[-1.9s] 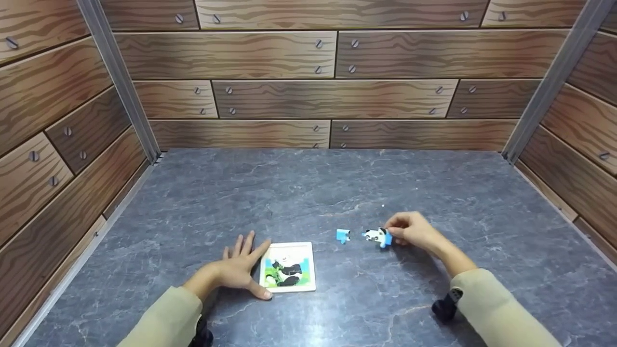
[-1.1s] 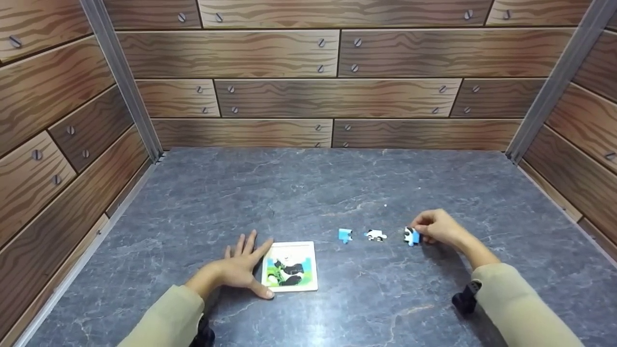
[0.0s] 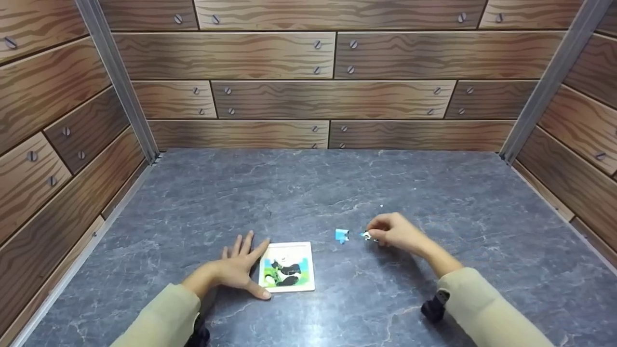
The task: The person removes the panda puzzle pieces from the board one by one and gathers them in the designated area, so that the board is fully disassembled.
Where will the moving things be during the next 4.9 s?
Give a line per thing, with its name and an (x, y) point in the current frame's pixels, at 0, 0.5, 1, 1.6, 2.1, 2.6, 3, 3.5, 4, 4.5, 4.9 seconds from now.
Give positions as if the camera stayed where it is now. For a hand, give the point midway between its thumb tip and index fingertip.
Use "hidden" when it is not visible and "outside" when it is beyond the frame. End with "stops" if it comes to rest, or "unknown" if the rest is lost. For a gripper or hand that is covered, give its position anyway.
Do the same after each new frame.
blue, green and black puzzle piece: (272, 265) (272, 265) (272, 265) (272, 265) (272, 265) (272, 263) (271, 262) (271, 263) (272, 262) (274, 257) (294, 256)
right hand: (376, 237) (349, 243) (322, 249) (299, 256) (289, 258) (288, 262) (289, 261) (288, 261) (287, 264) (290, 262) (307, 260)

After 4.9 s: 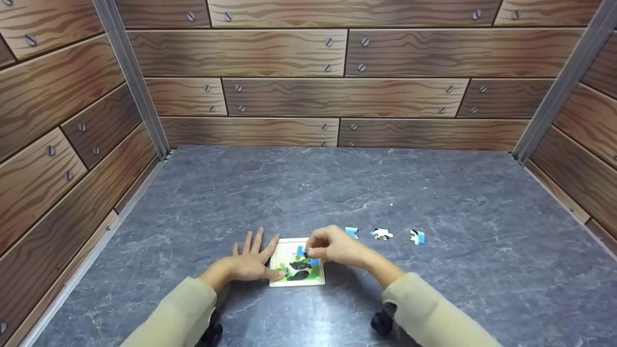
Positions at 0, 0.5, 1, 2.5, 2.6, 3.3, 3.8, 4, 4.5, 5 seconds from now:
blue, green and black puzzle piece: (304, 253) (337, 254) (354, 260) (359, 265) stops
right hand: (317, 257) (348, 255) (365, 259) (322, 255) (320, 255) (309, 255) (310, 256) (310, 255) stops

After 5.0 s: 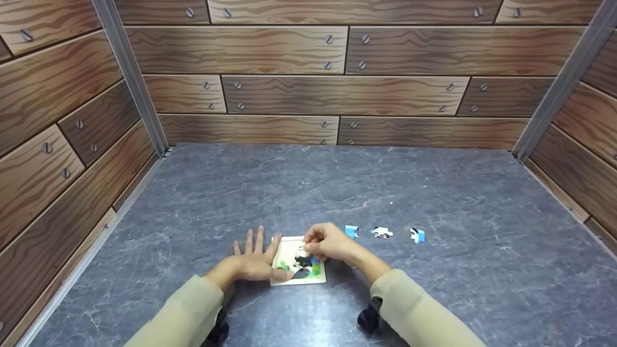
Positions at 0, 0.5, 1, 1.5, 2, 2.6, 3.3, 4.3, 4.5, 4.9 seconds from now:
black and white puzzle piece: (302, 255) (314, 252) (330, 248) (355, 245) (381, 246) (395, 258) stops
right hand: (313, 250) (324, 248) (340, 245) (364, 243) (389, 245) (400, 253) (388, 247) (338, 249) (330, 250) (325, 254)

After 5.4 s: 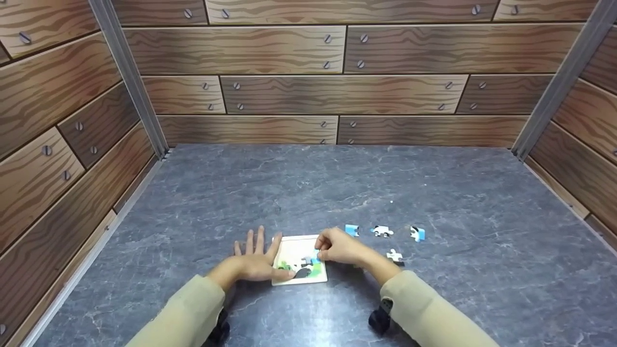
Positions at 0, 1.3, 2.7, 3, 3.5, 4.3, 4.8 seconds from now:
blue and black puzzle piece with white tab: (311, 259) (311, 258) (321, 253) (339, 248) (371, 244) (416, 246) (429, 256)
right hand: (327, 256) (325, 256) (332, 249) (351, 245) (384, 241) (427, 245) (438, 252)

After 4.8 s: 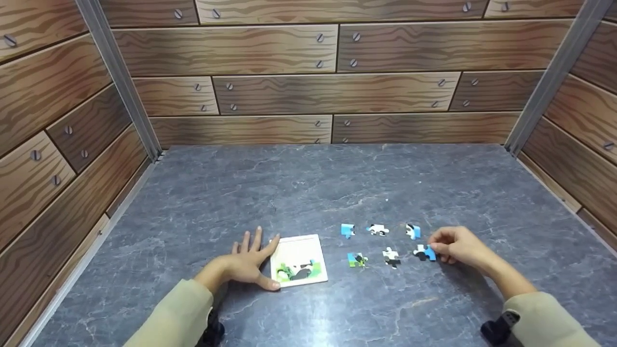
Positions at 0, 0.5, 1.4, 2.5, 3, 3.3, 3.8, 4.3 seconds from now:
right hand: (434, 249) (426, 246) (376, 259) (315, 270) (301, 267) stops

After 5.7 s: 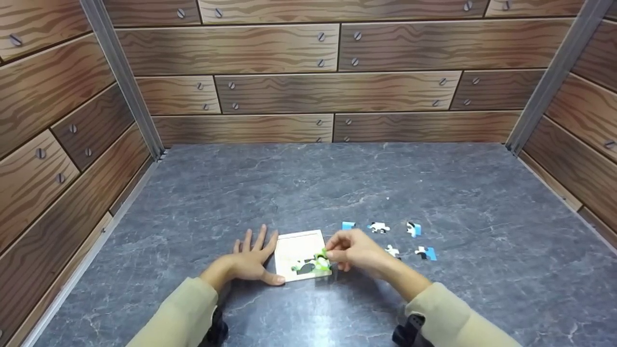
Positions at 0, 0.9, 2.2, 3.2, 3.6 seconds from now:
green corner puzzle piece: (322, 261) (360, 268) (366, 286) stops
right hand: (334, 257) (371, 263) (361, 260) (324, 257) (319, 259)

